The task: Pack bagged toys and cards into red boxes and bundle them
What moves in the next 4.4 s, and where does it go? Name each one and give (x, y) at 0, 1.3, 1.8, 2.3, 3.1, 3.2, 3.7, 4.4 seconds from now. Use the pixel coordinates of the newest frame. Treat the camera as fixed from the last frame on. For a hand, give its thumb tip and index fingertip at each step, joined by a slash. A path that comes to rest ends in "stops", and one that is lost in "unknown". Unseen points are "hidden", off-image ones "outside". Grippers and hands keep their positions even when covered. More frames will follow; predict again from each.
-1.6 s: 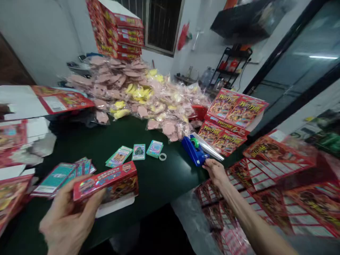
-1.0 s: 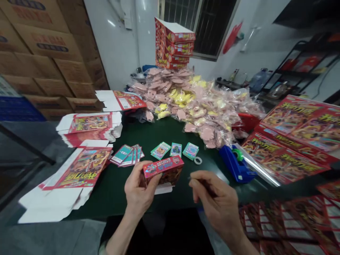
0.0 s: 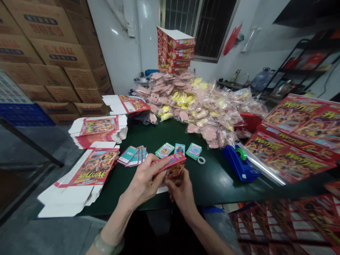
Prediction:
red printed toy box: (169, 170) hidden hidden (147, 161) (154, 198) (156, 199) (166, 188) (163, 176)
pink toy in clear bag: hidden hidden (162, 101) (165, 117) (159, 157) (169, 158) (178, 174) (164, 164)
right hand: (167, 177)/(177, 167) (181, 125)/(179, 123) (161, 103)/(162, 99) (169, 116)/(164, 111) (180, 166)/(159, 166) (180, 166)/(159, 160) (175, 176)/(178, 174) (182, 166)/(169, 158)

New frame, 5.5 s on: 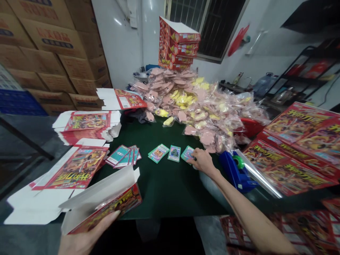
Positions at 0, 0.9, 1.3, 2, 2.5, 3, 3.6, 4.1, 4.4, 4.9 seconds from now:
red printed toy box: (104, 205) (108, 204) (107, 204) (113, 199) (118, 197) (150, 188) (138, 189) (142, 183) (142, 183) (141, 186)
pink toy in clear bag: (109, 203) (111, 203) (111, 202) (114, 198) (118, 195) hidden hidden hidden hidden hidden
green-edged picture card: (174, 153) (174, 153) (174, 154) (173, 152) (180, 145) (157, 172) (150, 171) (146, 170) (146, 173) hidden
left hand: (115, 207)/(111, 202) (115, 213)/(106, 202) (112, 213)/(108, 200) (117, 212)/(113, 199) (122, 209)/(119, 197) (148, 205)/(147, 186) (137, 199)/(119, 178) (122, 184)/(128, 176) (122, 176)/(122, 166) (119, 182)/(124, 180)
right hand: (187, 159)/(192, 159) (173, 159)/(174, 156) (174, 159)/(174, 156) (172, 161)/(176, 161) (187, 141)/(185, 136) (176, 164)/(167, 161) (148, 195)/(141, 183) (158, 174)/(164, 159) (163, 174)/(158, 170) (162, 183)/(157, 172)

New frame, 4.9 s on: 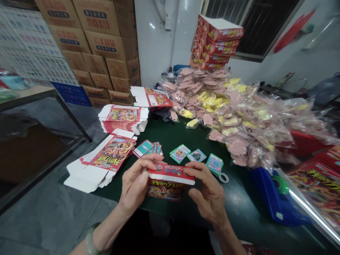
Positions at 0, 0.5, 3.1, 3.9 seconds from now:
left hand: (151, 173)/(155, 172) (154, 179)/(157, 176) (168, 183)/(163, 177) (168, 184)/(158, 171)
right hand: (189, 185)/(185, 172) (187, 184)/(182, 178) (288, 217)/(287, 225) (180, 184)/(193, 163)

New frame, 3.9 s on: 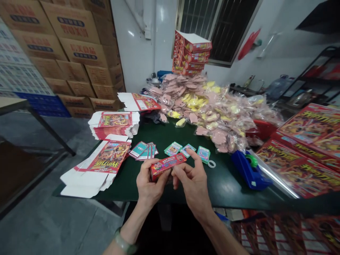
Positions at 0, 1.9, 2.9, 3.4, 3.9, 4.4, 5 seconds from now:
red printed toy box: (168, 168) outside hidden hidden hidden (321, 127) (321, 127)
red printed toy box: (106, 157) (106, 157) (106, 157) (109, 158) (151, 160) (191, 164) (187, 164)
left hand: (167, 172)/(157, 162) (258, 152)/(278, 145) (207, 166)/(215, 157) (114, 172)/(118, 163) (147, 167)/(130, 149) (186, 168)/(180, 161) (186, 168)/(181, 159)
right hand: (177, 166)/(185, 150) outside unknown

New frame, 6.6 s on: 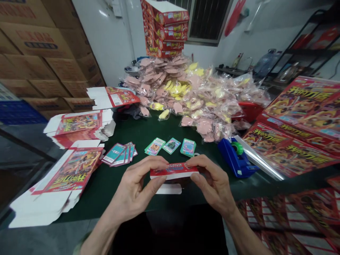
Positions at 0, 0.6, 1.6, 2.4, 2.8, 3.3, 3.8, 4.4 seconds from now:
red printed toy box: (173, 175) (174, 176) (178, 177) (178, 178) (179, 177) (171, 182) (164, 192) (162, 187)
left hand: (163, 176)/(169, 170) (163, 176)/(172, 172) (166, 175)/(158, 160) (166, 176)/(160, 161) (167, 173)/(161, 161) (166, 174)/(158, 159) (166, 177)/(161, 162) (165, 177)/(174, 169)
right hand: (192, 175)/(188, 169) (192, 174)/(188, 170) (235, 171)/(237, 163) unknown

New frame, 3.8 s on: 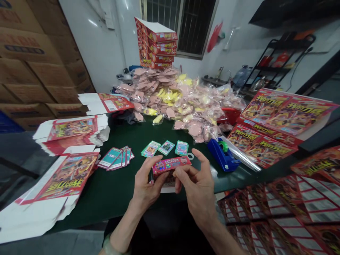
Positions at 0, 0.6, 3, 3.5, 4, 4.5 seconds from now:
red printed toy box: (171, 169) (170, 167) (148, 175) (158, 189) (154, 177) (160, 209)
pink toy in clear bag: hidden hidden (172, 120) (173, 157) (150, 168) hidden
left hand: (165, 172)/(161, 158) (165, 172)/(173, 163) (150, 177)/(149, 176) (159, 191)/(155, 184) (156, 191)/(148, 183) (147, 228)/(150, 205)
right hand: (179, 168)/(192, 152) (175, 165)/(187, 154) (180, 114)/(178, 112) (181, 149)/(173, 145) (164, 176)/(154, 173) (128, 160)/(124, 157)

